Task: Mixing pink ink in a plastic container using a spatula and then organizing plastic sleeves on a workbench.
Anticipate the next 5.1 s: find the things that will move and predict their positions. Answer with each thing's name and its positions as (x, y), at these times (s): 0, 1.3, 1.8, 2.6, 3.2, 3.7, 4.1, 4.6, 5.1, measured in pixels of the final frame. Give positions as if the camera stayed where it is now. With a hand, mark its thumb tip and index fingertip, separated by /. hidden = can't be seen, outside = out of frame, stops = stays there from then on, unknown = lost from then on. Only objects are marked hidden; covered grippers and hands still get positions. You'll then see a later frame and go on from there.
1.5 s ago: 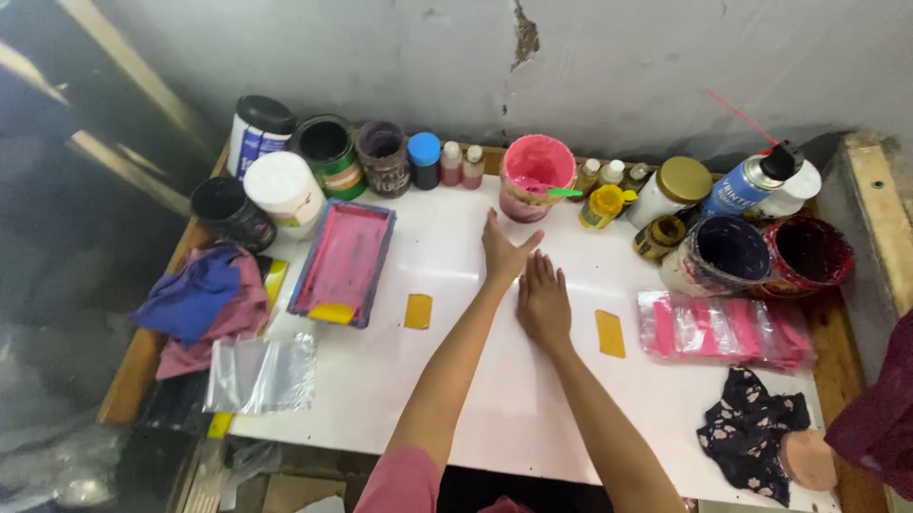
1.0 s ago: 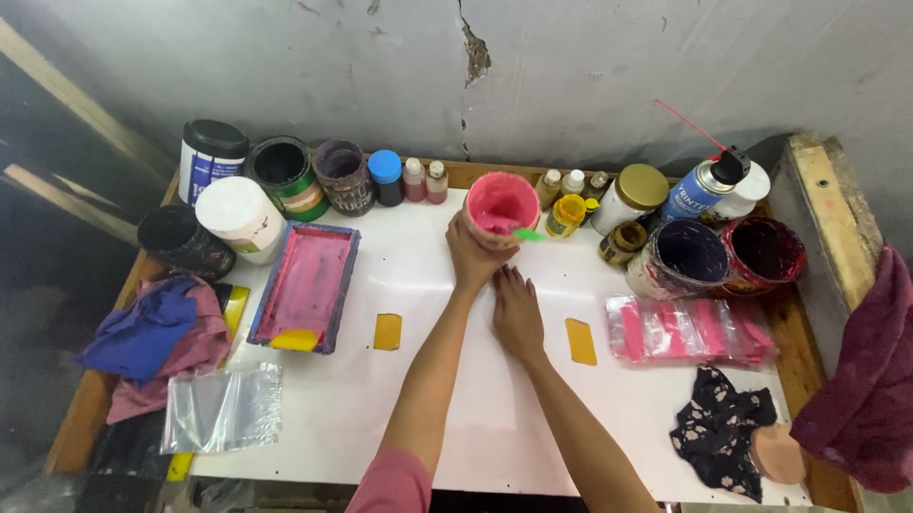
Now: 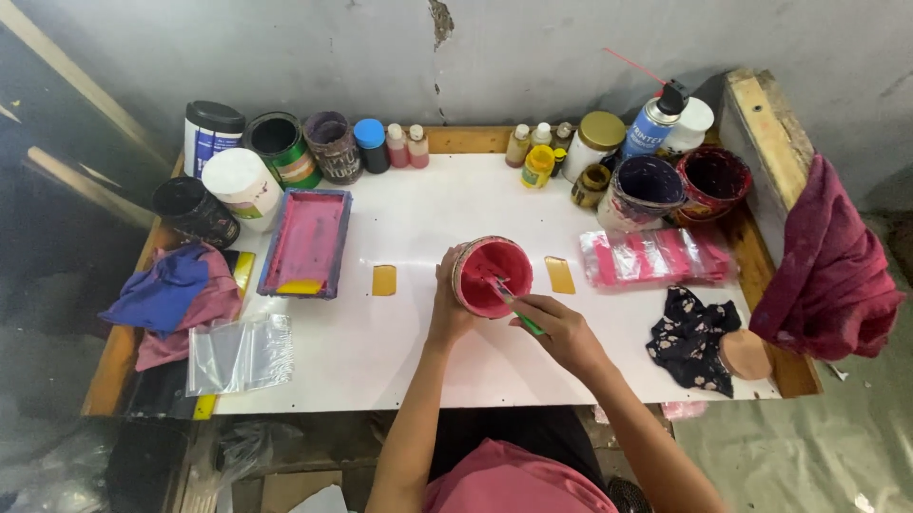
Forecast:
green-handled spatula: (509, 299) (524, 312) (519, 290) (534, 284) (522, 291) (507, 268) (500, 281) (509, 291) (524, 289)
left hand: (506, 305)/(462, 253) (516, 307)/(473, 258) (517, 292)/(464, 246) (512, 296)/(454, 237) (524, 300)/(464, 245) (509, 297)/(466, 258) stops
right hand: (513, 319)/(506, 303) (527, 321)/(521, 313) (557, 300)/(544, 296) (583, 310)/(568, 302) (555, 310)/(547, 302) (516, 267)/(518, 263) (508, 291)/(499, 283) (523, 312)/(511, 306) (537, 313)/(526, 307)

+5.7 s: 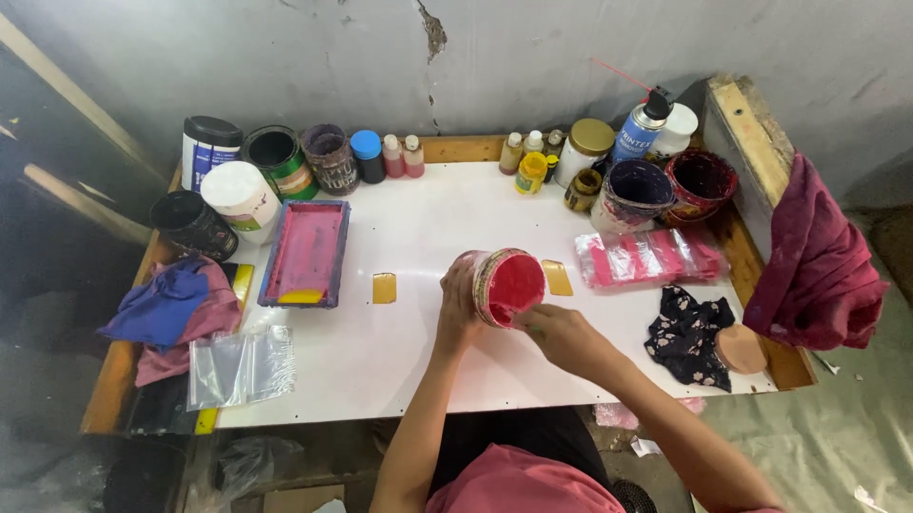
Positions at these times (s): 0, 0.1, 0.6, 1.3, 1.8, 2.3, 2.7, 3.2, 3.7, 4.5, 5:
plastic tub of pink ink: (505, 286) (504, 288) (496, 278) (484, 268) (486, 272) (495, 277) (514, 291) (514, 294) (513, 291) (504, 285) (499, 283)
green-handled spatula: (516, 316) (519, 308) (516, 290) (536, 282) (541, 276) (535, 293) (530, 298) (531, 317) (559, 287) (516, 309) (499, 320)
left hand: (498, 293)/(476, 265) (500, 291)/(474, 267) (510, 292)/(470, 262) (512, 301)/(455, 251) (516, 299)/(455, 249) (519, 310)/(465, 254) (519, 301)/(487, 267) (499, 297)/(484, 270) (507, 295)/(484, 267) (513, 297)/(474, 264) (509, 298)/(468, 264)
right hand: (522, 327)/(515, 323) (530, 315)/(521, 308) (558, 297)/(546, 297) (587, 297)/(575, 292) (592, 296)/(577, 291) (570, 299)/(563, 297) (543, 320)/(534, 313) (536, 328)/(527, 317) (575, 299)/(569, 292) (517, 323)/(509, 312) (504, 327)/(494, 319)

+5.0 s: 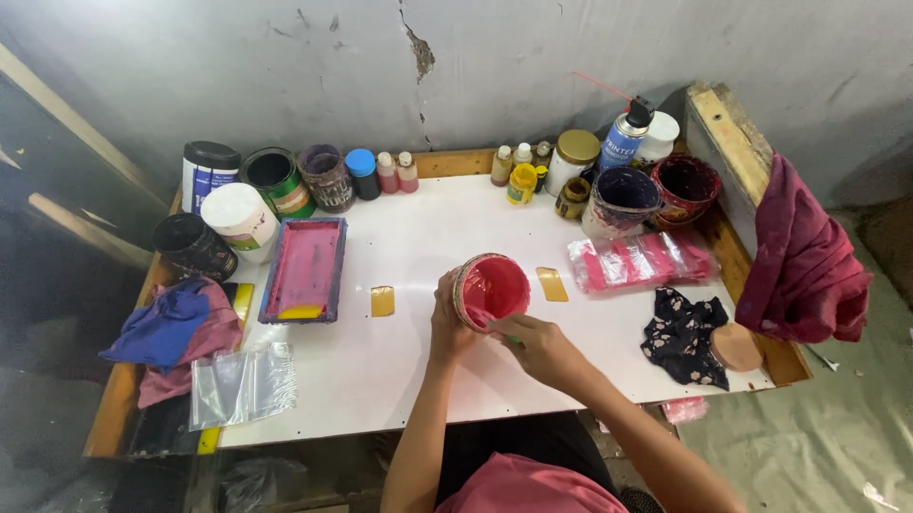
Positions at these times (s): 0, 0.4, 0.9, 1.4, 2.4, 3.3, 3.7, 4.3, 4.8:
plastic tub of pink ink: (492, 294) (493, 295) (501, 299) (492, 292) (475, 283) (496, 298) (505, 308) (508, 303) (492, 298)
green-handled spatula: (494, 329) (506, 320) (520, 305) (510, 302) (530, 293) (536, 293) (509, 276) (532, 278) (518, 281)
left hand: (503, 308)/(460, 275) (506, 307)/(466, 275) (501, 303)/(471, 275) (505, 305)/(462, 274) (498, 311)/(446, 265) (510, 325)/(462, 283) (513, 344)/(475, 291) (514, 347)/(475, 284) (512, 331)/(461, 278)
right hand: (498, 336)/(488, 328) (521, 335)/(509, 329) (534, 322)/(524, 319) (544, 295)/(531, 294) (579, 303)/(565, 299) (555, 275)/(552, 281) (509, 260)/(505, 262) (537, 259)/(536, 262) (522, 287)/(514, 276)

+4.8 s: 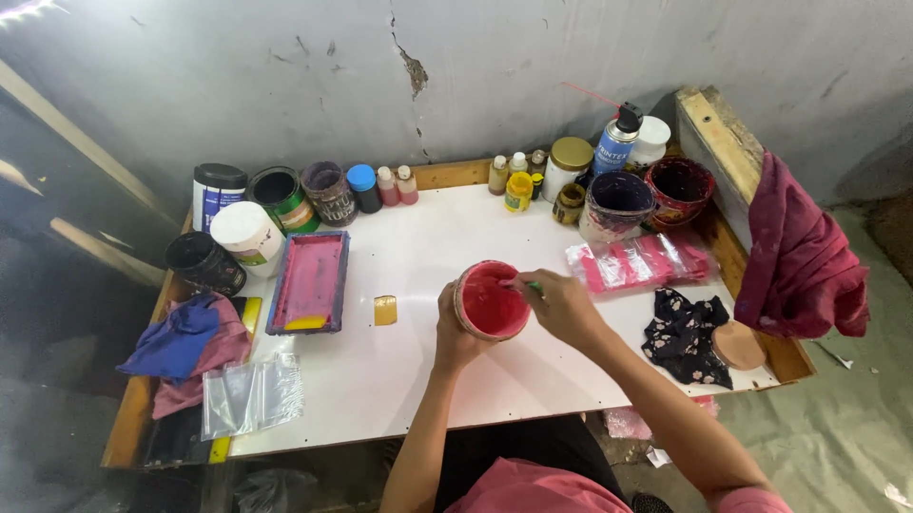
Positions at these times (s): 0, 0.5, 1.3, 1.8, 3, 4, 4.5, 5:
plastic tub of pink ink: (492, 301) (495, 292) (501, 298) (491, 288) (474, 283) (505, 302) (502, 305) (496, 304)
green-handled spatula: (516, 284) (506, 303) (517, 319) (515, 301) (527, 276) (542, 291) (506, 288) (495, 284)
left hand: (513, 333)/(461, 283) (515, 327)/(462, 278) (513, 318)/(469, 282) (512, 313)/(458, 270) (509, 303)/(445, 266) (523, 334)/(473, 282) (509, 345)/(473, 282) (516, 344)/(476, 281)
right hand: (520, 289)/(512, 279) (514, 321)/(505, 315) (524, 324)/(516, 321) (553, 297)/(542, 298) (577, 289)/(563, 286) (555, 271)/(554, 278) (513, 286)/(507, 282) (496, 280)/(487, 277)

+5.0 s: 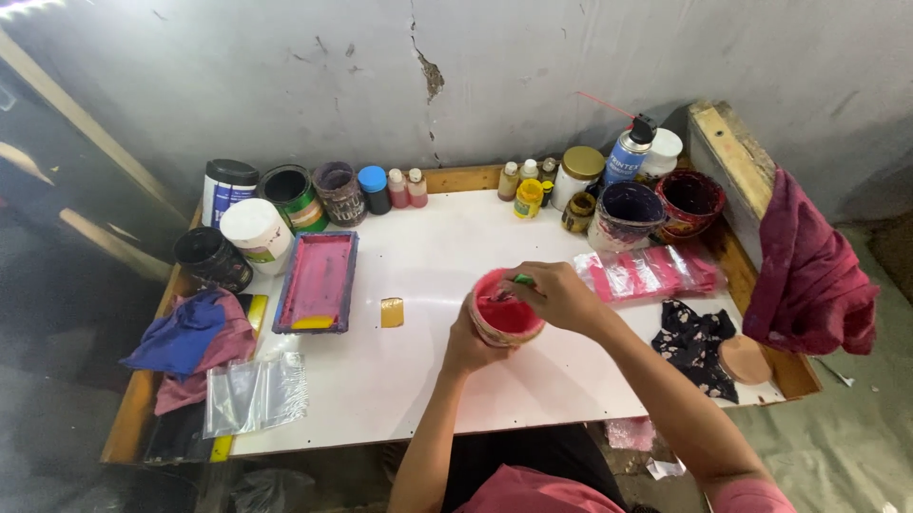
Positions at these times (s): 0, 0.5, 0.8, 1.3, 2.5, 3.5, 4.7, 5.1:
plastic tub of pink ink: (506, 308) (513, 313) (512, 309) (506, 303) (507, 304) (512, 307) (499, 298) (483, 292)
green-handled spatula: (508, 288) (511, 285) (528, 282) (547, 310) (527, 316) (522, 324) (528, 309) (534, 300)
left hand: (525, 348)/(486, 284) (526, 355)/(489, 287) (533, 344)/(483, 289) (519, 311)/(478, 285) (515, 316)/(477, 285) (526, 329)/(487, 288) (520, 320)/(472, 281) (517, 316)/(459, 271)
right hand: (509, 284)/(499, 281) (509, 279)/(501, 277) (538, 288)/(530, 280) (568, 304)/(561, 303) (536, 326)/(527, 319) (536, 338)/(523, 334) (574, 314)/(562, 312) (590, 310)/(575, 308)

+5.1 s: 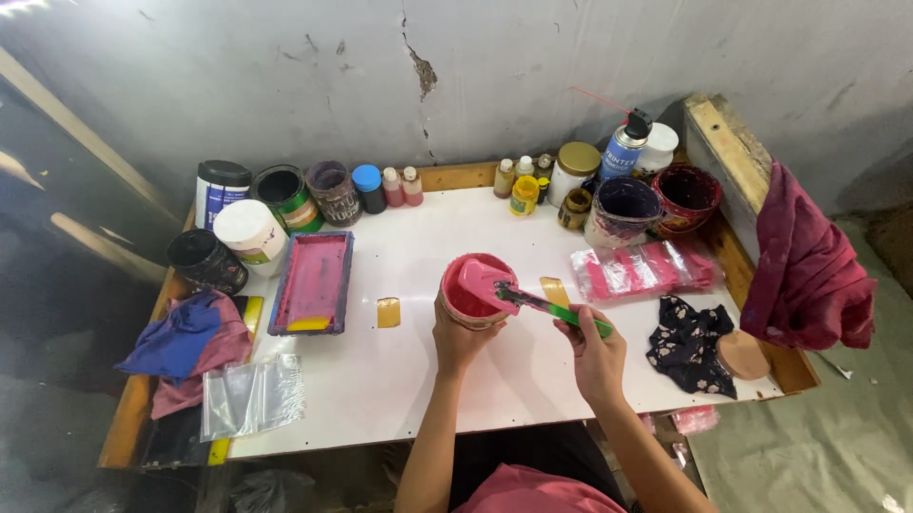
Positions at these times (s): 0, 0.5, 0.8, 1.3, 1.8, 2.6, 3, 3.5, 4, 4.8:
plastic tub of pink ink: (478, 292) (482, 295) (485, 294) (490, 296) (503, 308) (511, 315) (515, 319) (505, 309) (490, 298) (487, 298)
green-handled spatula: (529, 299) (536, 293) (543, 288) (526, 308) (509, 339) (524, 332) (514, 340) (522, 316) (529, 310) (543, 292)
left hand: (512, 316)/(454, 271) (515, 323)/(455, 277) (514, 323)/(453, 277) (515, 329)/(458, 279) (516, 334)/(474, 290) (513, 321)/(485, 293) (503, 320)/(486, 295) (513, 321)/(478, 293) (514, 324)/(460, 284) (515, 329)/(458, 280)
right hand: (586, 309)/(571, 307) (595, 308)/(580, 305) (604, 308)/(588, 304) (561, 311)/(551, 314) (513, 349)/(504, 341) (537, 345)/(530, 341) (523, 353)/(517, 350) (564, 314)/(552, 314) (584, 320)/(571, 318) (608, 313)/(593, 308)

